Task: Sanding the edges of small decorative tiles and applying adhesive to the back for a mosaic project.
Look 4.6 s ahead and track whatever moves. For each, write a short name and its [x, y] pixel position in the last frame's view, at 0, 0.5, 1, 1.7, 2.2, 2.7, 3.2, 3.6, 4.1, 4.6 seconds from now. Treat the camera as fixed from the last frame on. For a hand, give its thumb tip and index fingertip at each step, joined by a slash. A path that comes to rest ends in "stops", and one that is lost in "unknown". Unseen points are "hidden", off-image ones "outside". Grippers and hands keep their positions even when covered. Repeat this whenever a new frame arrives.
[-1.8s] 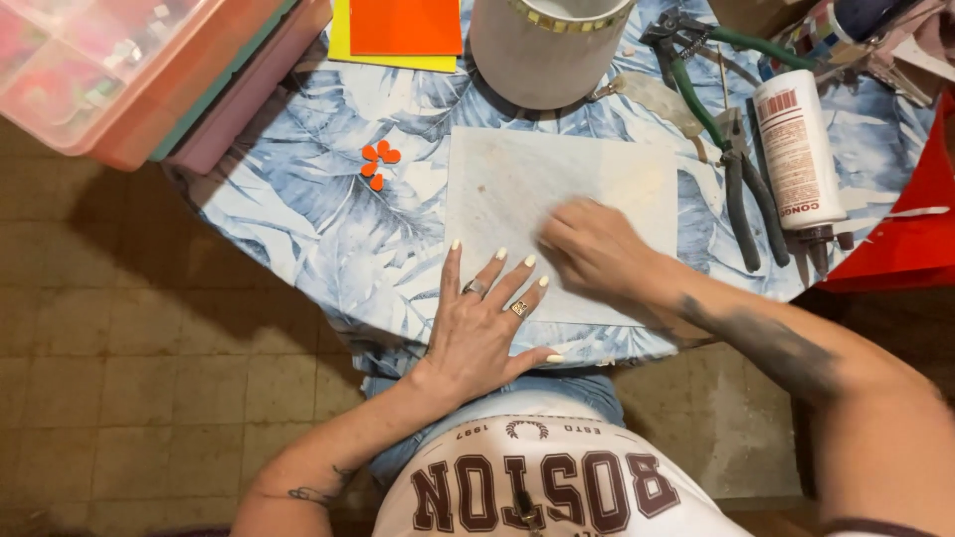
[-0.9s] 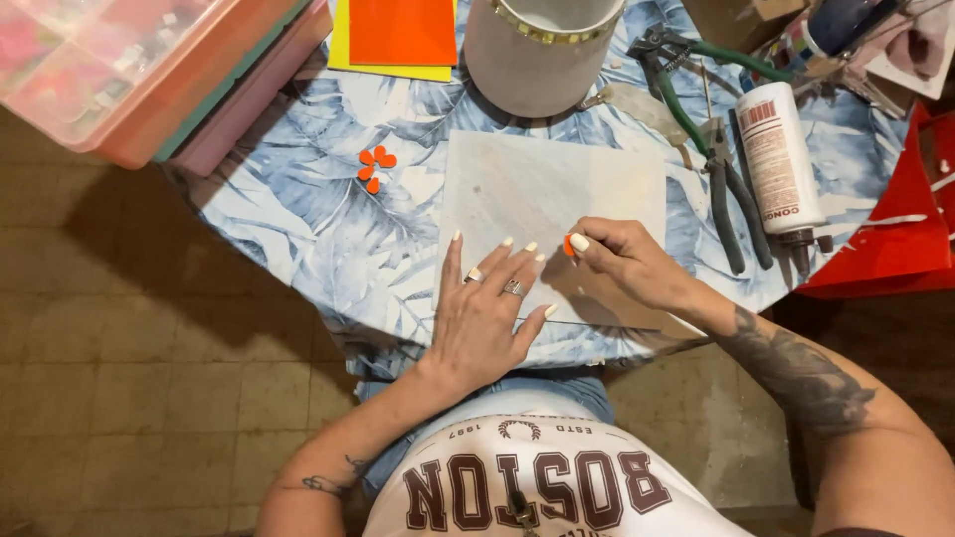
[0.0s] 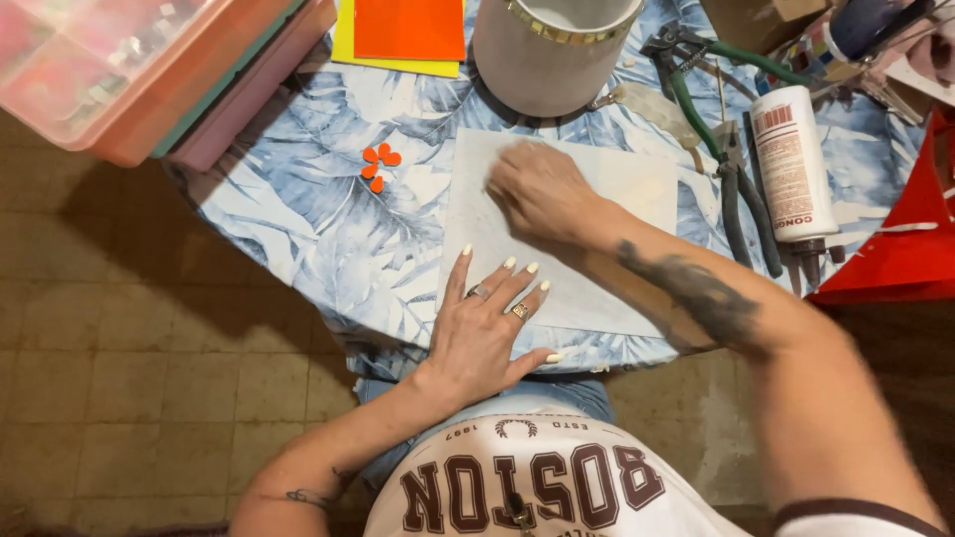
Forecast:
small orange petal-shaped tile: [589, 248] [593, 245] [573, 258] [566, 274] [572, 272] [578, 270] [584, 267] [579, 265] [571, 268] [568, 271]
left hand: [555, 352]/[544, 289] [575, 308]/[561, 242] [580, 272]/[581, 240] [578, 285]/[579, 234] [547, 344]/[541, 293] [547, 357]/[535, 292] [578, 303]/[573, 242] [581, 279]/[584, 247] [572, 278]/[581, 235] [570, 283]/[581, 248]
right hand: [495, 193]/[514, 195] [608, 244]/[603, 251] [581, 254]/[567, 272] [571, 258]/[574, 296] [607, 289]/[614, 286] [512, 207]/[525, 204] [595, 263]/[583, 272] [588, 261]/[578, 279] [579, 261]/[567, 290] [593, 272]/[569, 290]

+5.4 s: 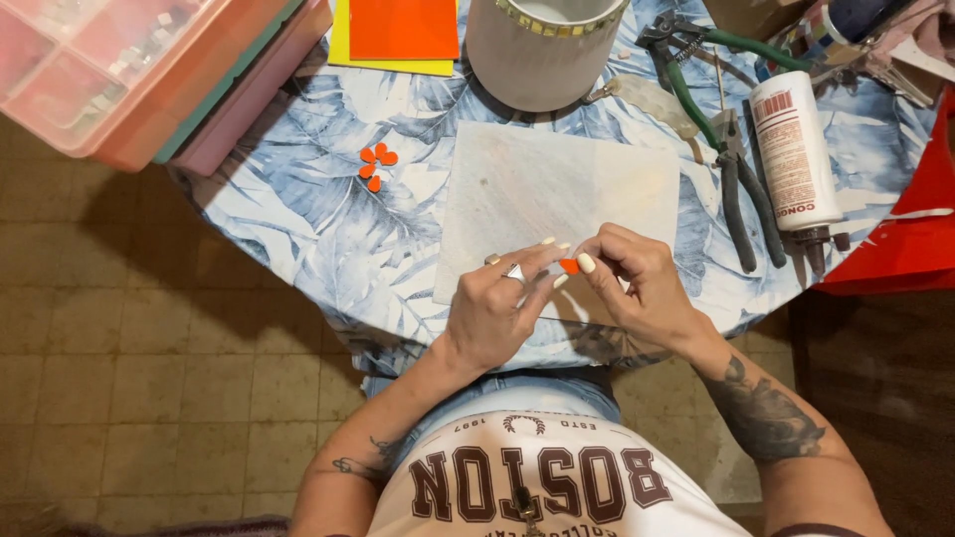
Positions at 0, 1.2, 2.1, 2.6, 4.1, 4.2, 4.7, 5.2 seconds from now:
small orange petal-shaped tile: [569, 265] hidden hidden hidden hidden hidden [569, 237] [542, 240]
left hand: [554, 275]/[562, 249] [550, 345]/[540, 279] [559, 359]/[546, 280] [561, 360]/[550, 280] [557, 359]/[544, 279] [555, 358]/[543, 279] [552, 287]/[543, 231] [533, 268]/[536, 225]
right hand: [579, 257]/[578, 271] [526, 230]/[525, 224] [557, 233]/[561, 233] [621, 242]/[624, 240] [526, 226]/[534, 225] [491, 214]/[499, 214] [580, 233]/[570, 242] [553, 234]/[536, 251]

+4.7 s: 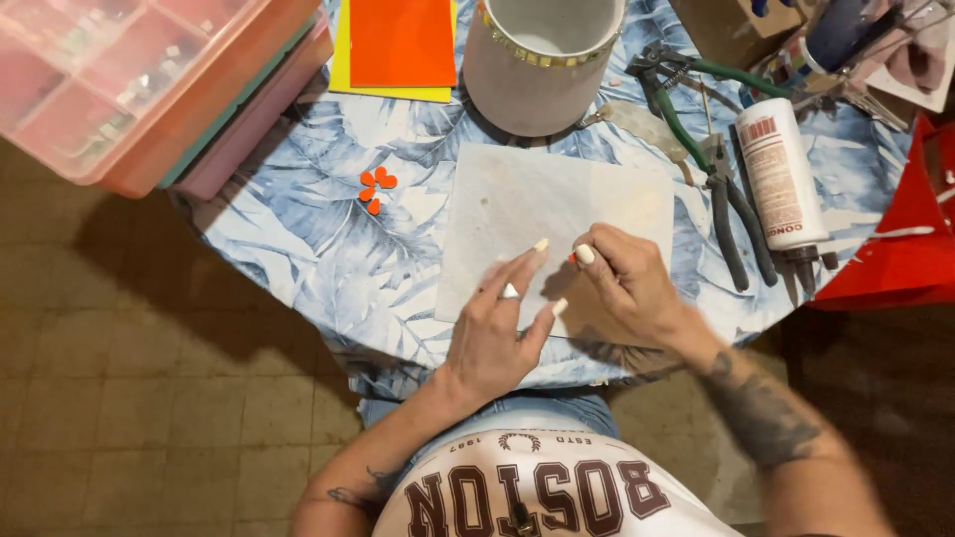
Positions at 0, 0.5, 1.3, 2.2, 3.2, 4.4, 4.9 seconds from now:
small orange petal-shaped tile: [571, 258] [545, 261] [547, 275] [544, 281] [531, 273] [527, 278] [531, 286]
left hand: [556, 308]/[546, 253] [537, 289]/[539, 247] [541, 296]/[544, 255] [534, 294]/[541, 264] [523, 296]/[517, 259] [526, 292]/[523, 265] [529, 295]/[537, 271]
right hand: [582, 254]/[572, 263] [556, 255]/[539, 273] [554, 267]/[538, 287] [557, 284]/[537, 290] [539, 268]/[514, 272] [560, 274]/[511, 271] [546, 277]/[515, 284]

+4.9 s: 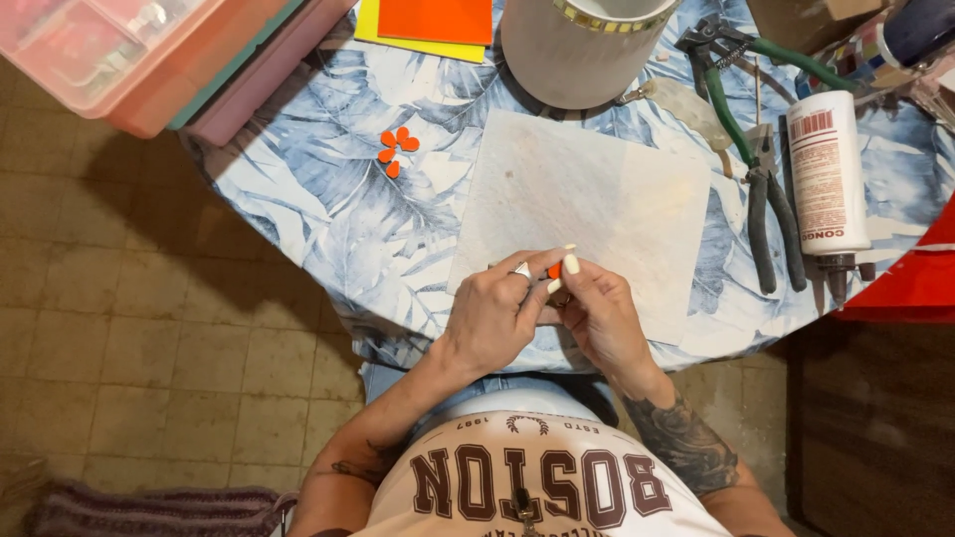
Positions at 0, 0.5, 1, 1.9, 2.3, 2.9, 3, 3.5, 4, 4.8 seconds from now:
small orange petal-shaped tile: [554, 270] [555, 274] [556, 270] hidden hidden hidden [583, 258] [573, 266] hidden hidden
left hand: [552, 279]/[562, 255] [541, 287]/[566, 254] [560, 292]/[558, 259] [553, 332]/[549, 284] [549, 347]/[547, 282] [565, 331]/[556, 260] [571, 313]/[564, 241] [574, 297]/[587, 242] [555, 312]/[562, 266] [553, 338]/[549, 284]
right hand: [569, 262]/[536, 266] [576, 274]/[551, 276] [568, 270]/[544, 270] [618, 289]/[631, 292] [518, 168]/[532, 178] [656, 261]/[658, 268] [595, 264]/[599, 283] [583, 269]/[571, 309] [609, 287]/[613, 294] [641, 266]/[645, 275]

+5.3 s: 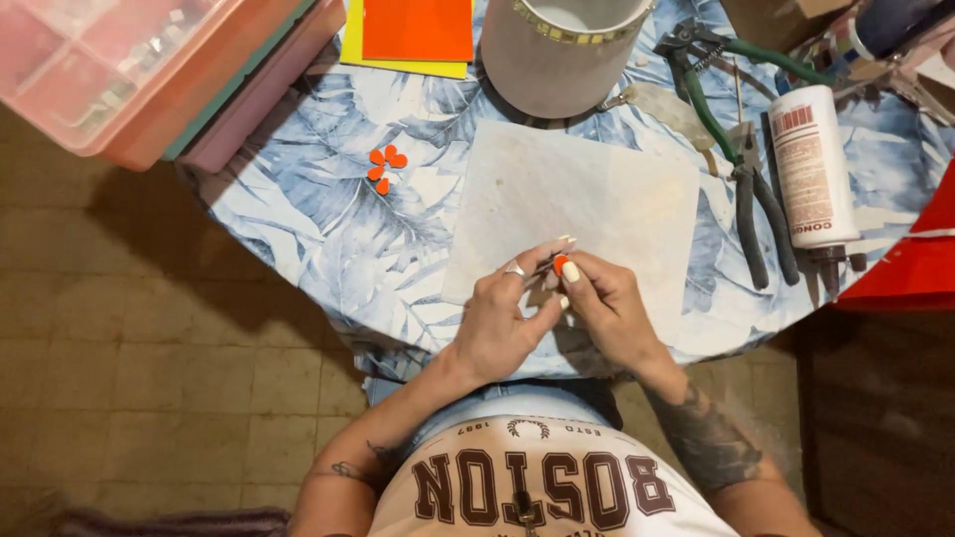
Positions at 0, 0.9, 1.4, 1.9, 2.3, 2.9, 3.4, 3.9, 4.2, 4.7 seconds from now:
small orange petal-shaped tile: [560, 264] hidden hidden [556, 257] [548, 262] [455, 178] [421, 168] stops
small orange petal-shaped tile: [382, 186] [382, 186] [382, 186] [382, 186] [382, 186] [382, 186] [378, 185] [443, 205] [535, 244] [560, 256]
left hand: [562, 298]/[560, 239] [543, 329]/[549, 285] [550, 338]/[548, 289] [558, 285]/[559, 236] [545, 279]/[551, 245] [430, 240]/[406, 196] [372, 203]/[348, 192] [433, 227]/[416, 217] [532, 254]/[512, 236] [561, 259]/[555, 236]
right hand: [565, 267]/[549, 290] [545, 206]/[559, 206] [648, 287]/[644, 277] [565, 261]/[542, 282] [567, 276]/[537, 279] [454, 185]/[449, 181] [425, 154]/[429, 157] [462, 197]/[461, 212] [532, 225]/[528, 240] [560, 239]/[560, 217]

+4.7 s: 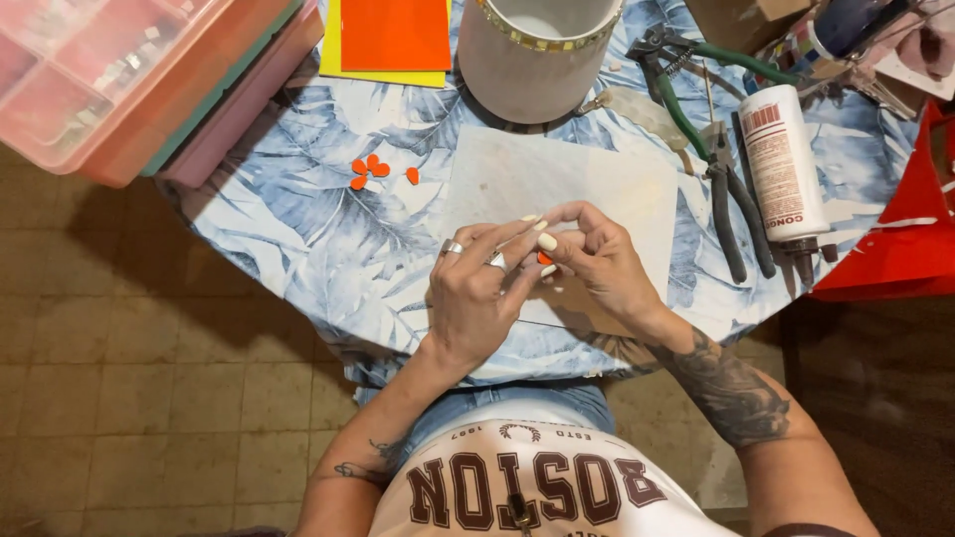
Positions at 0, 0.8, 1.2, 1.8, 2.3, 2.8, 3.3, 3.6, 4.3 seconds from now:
small orange petal-shaped tile: [545, 260] hidden hidden hidden hidden hidden [595, 258] [578, 264] hidden
left hand: [544, 262]/[538, 239] [552, 333]/[553, 283] [551, 359]/[547, 298] [557, 376]/[550, 298] [557, 385]/[548, 299] [556, 392]/[548, 300] [575, 394]/[559, 301] [572, 388]/[558, 299] [562, 387]/[550, 298]
right hand: [544, 243]/[543, 222] [597, 287]/[614, 289] [494, 202]/[512, 208] [546, 258]/[560, 261] [603, 303]/[614, 303] [495, 197]/[507, 198] [607, 263]/[622, 285] [587, 256]/[597, 289] [477, 190]/[494, 192]

